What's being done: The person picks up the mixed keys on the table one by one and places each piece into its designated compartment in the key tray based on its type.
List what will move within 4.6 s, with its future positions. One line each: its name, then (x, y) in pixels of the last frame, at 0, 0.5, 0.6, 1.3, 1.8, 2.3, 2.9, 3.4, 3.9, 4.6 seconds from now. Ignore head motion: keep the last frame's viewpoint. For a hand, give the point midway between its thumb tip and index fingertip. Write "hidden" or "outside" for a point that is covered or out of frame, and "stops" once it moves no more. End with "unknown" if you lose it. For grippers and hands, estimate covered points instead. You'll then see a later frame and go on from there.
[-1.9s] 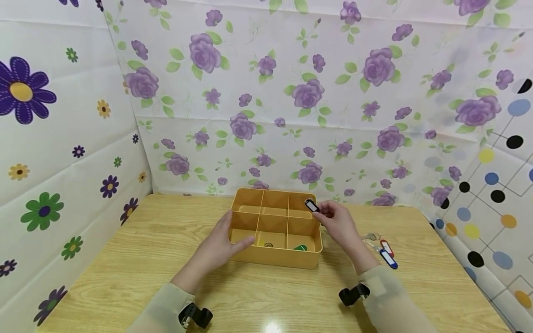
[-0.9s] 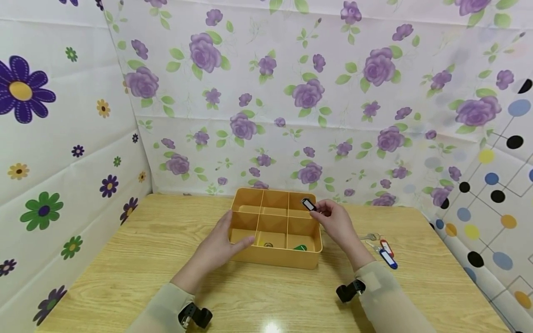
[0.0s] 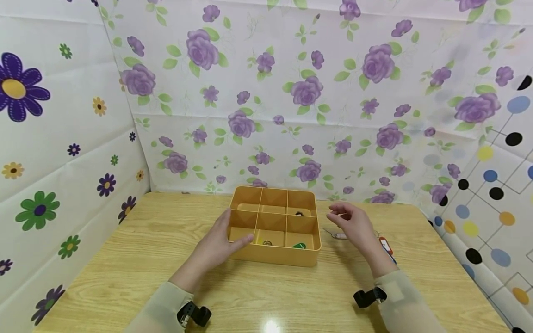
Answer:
right hand: (324, 209) (330, 215) (331, 217) (335, 226) (335, 230) (334, 232) (334, 235) (335, 237) (337, 232) (343, 227)

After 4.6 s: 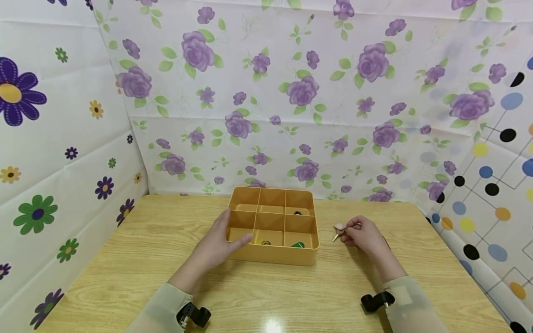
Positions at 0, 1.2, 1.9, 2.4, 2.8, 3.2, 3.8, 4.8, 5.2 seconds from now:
orange compartment tray: (272, 226) (272, 226) (272, 226) (272, 226) (272, 226) (272, 226) (272, 225) (280, 228) (287, 228)
key with pale pink tag: (339, 228) (329, 233) (331, 230) (334, 224) (332, 214) (332, 206) (323, 201) (312, 197) (309, 197)
right hand: (341, 226) (327, 231) (329, 223) (332, 218) (333, 213) (334, 207) (325, 201) (315, 200) (313, 200)

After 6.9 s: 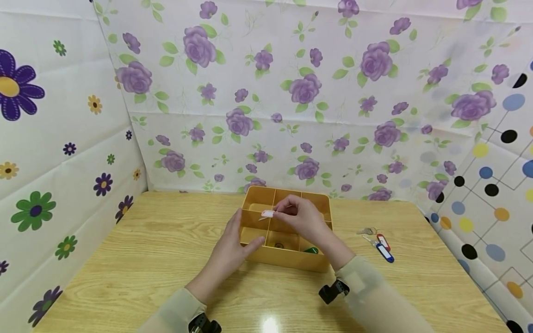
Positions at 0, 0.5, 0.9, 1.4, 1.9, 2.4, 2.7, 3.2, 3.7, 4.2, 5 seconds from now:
key with pale pink tag: (268, 214) (263, 224) (244, 240) stops
right hand: (272, 213) (265, 217) (270, 215) (283, 215) (306, 214) (324, 215) (335, 215) (352, 217) (366, 222) (379, 232) (381, 239)

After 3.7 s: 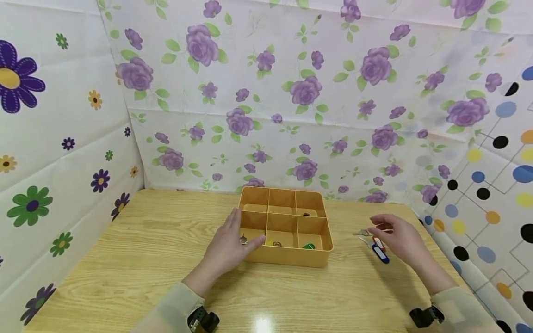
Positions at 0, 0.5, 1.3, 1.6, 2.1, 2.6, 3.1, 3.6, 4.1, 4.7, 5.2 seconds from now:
key with blue tag: (380, 253) (380, 253) (380, 253) (380, 253) (379, 250) (378, 247) (378, 245) (379, 245) (376, 242) (377, 243) (377, 239)
right hand: (363, 223) (376, 233) (377, 240) (376, 242) (372, 245) (374, 245) stops

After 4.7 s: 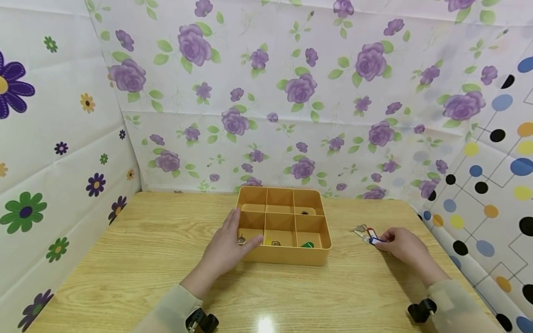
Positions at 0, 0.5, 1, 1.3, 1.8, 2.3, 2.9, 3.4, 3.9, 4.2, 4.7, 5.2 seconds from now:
key with blue tag: (375, 240) (375, 236) (372, 224) (367, 217) (359, 209) (347, 203) (328, 199) (315, 195) (305, 195) (301, 196) (294, 195) (288, 195)
right hand: (374, 241) (373, 239) (366, 226) (361, 218) (354, 210) (343, 204) (325, 200) (312, 198) (302, 197) (299, 197) (292, 195) (286, 196)

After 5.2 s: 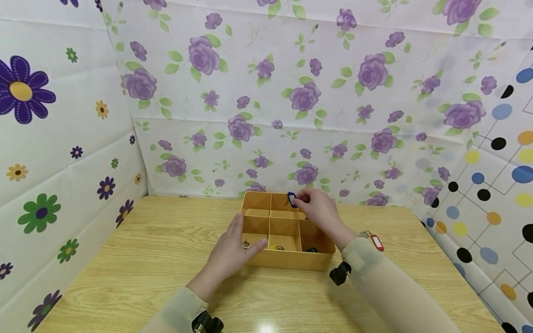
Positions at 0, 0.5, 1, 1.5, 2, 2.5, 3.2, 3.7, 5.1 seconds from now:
key with blue tag: (292, 200) (289, 201) (275, 216) stops
right hand: (290, 200) (287, 202) (285, 202) (286, 203) (288, 205) (297, 208) (318, 212) (333, 217) (360, 225)

